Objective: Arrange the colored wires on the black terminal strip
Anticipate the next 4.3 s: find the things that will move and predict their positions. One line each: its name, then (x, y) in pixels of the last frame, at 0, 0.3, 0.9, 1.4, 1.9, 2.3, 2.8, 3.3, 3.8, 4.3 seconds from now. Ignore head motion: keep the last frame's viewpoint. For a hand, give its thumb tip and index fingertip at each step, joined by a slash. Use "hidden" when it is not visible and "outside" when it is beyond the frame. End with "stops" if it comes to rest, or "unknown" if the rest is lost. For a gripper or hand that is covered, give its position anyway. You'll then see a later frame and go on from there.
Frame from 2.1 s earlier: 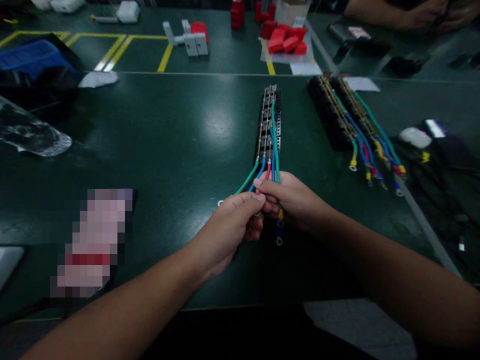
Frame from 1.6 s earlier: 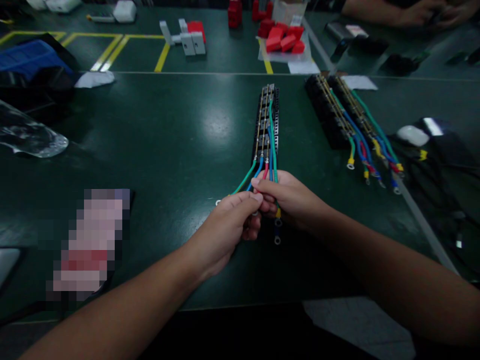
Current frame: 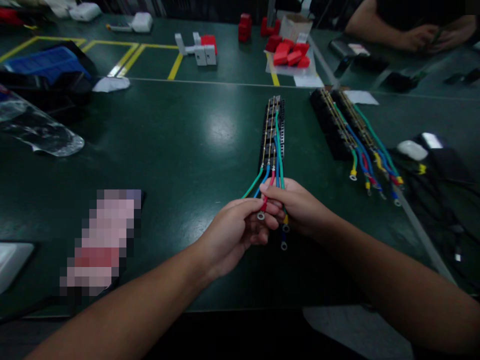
left hand: (265, 201)/(278, 211) (270, 202)/(280, 208) (272, 198)/(279, 209) (272, 199)/(277, 210) (273, 198)/(280, 208) stops

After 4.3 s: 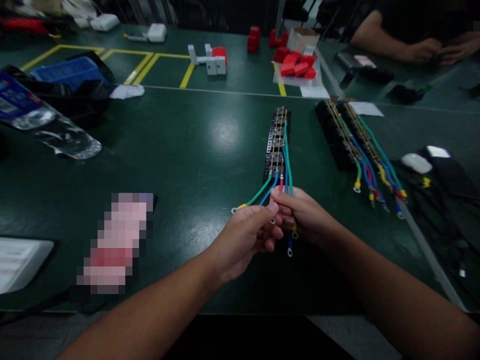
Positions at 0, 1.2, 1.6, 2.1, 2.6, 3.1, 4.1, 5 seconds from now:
left hand: (279, 204)/(282, 222) (276, 209)/(282, 223) (277, 211)/(282, 224) (284, 212)/(279, 230) (284, 213)/(280, 229) (291, 224)/(285, 231) stops
right hand: (269, 191)/(283, 210) (270, 189)/(276, 207) (269, 190)/(271, 206) (269, 192)/(284, 213) (269, 195)/(282, 212) (269, 195)/(286, 211) (268, 194)/(282, 208) (267, 195)/(278, 207)

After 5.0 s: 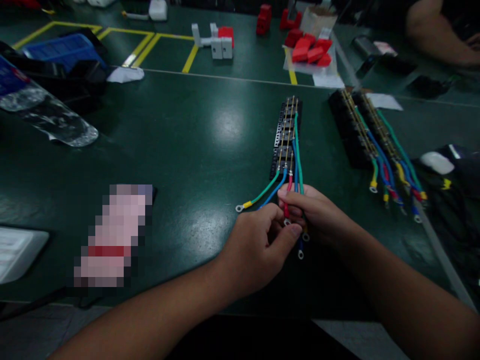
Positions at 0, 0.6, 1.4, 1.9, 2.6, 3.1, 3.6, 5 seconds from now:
left hand: (300, 227)/(291, 233) (300, 227)/(292, 232) (301, 228)/(292, 235) (303, 231)/(294, 240) (296, 215)/(296, 232) (292, 220)/(294, 234) (298, 222)/(296, 236) (299, 227)/(295, 241)
right hand: (275, 192)/(286, 206) (275, 192)/(285, 204) (274, 192)/(286, 205) (275, 192)/(290, 208) (276, 191)/(293, 211) (276, 191)/(293, 208) (276, 191)/(292, 208) (278, 190)/(296, 207)

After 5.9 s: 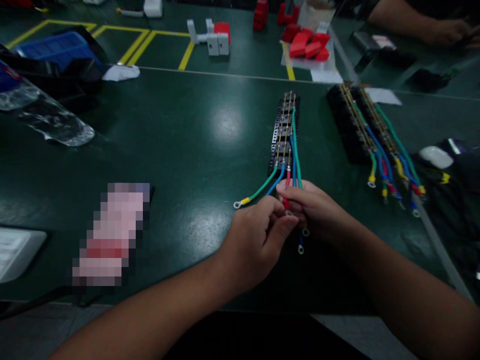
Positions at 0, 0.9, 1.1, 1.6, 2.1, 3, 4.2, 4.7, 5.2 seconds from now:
left hand: (295, 217)/(287, 224) (300, 227)/(290, 233) (299, 226)/(290, 233) (298, 224)/(288, 234) (302, 233)/(293, 235) (306, 243)/(294, 245) (288, 214)/(288, 231) (297, 217)/(277, 218) (278, 213)/(271, 222)
right hand: (275, 187)/(295, 206) (273, 188)/(293, 205) (273, 187)/(292, 205) (273, 187)/(291, 204) (272, 189)/(291, 206) (272, 186)/(284, 198) (275, 185)/(288, 199) (272, 185)/(285, 202) (270, 189)/(282, 202)

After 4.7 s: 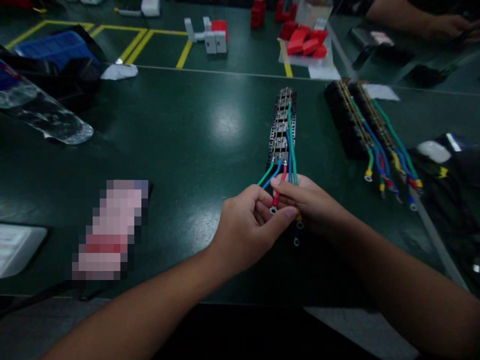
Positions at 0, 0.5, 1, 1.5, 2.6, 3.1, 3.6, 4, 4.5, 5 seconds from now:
left hand: (293, 210)/(274, 212) (275, 207)/(268, 217) (274, 207)/(269, 212) (274, 206)/(267, 216) (278, 210)/(272, 214) (278, 212)/(272, 215) stops
right hand: (269, 180)/(282, 197) (267, 184)/(279, 197) (266, 185)/(280, 200) (266, 186)/(280, 199) (267, 190)/(280, 202) stops

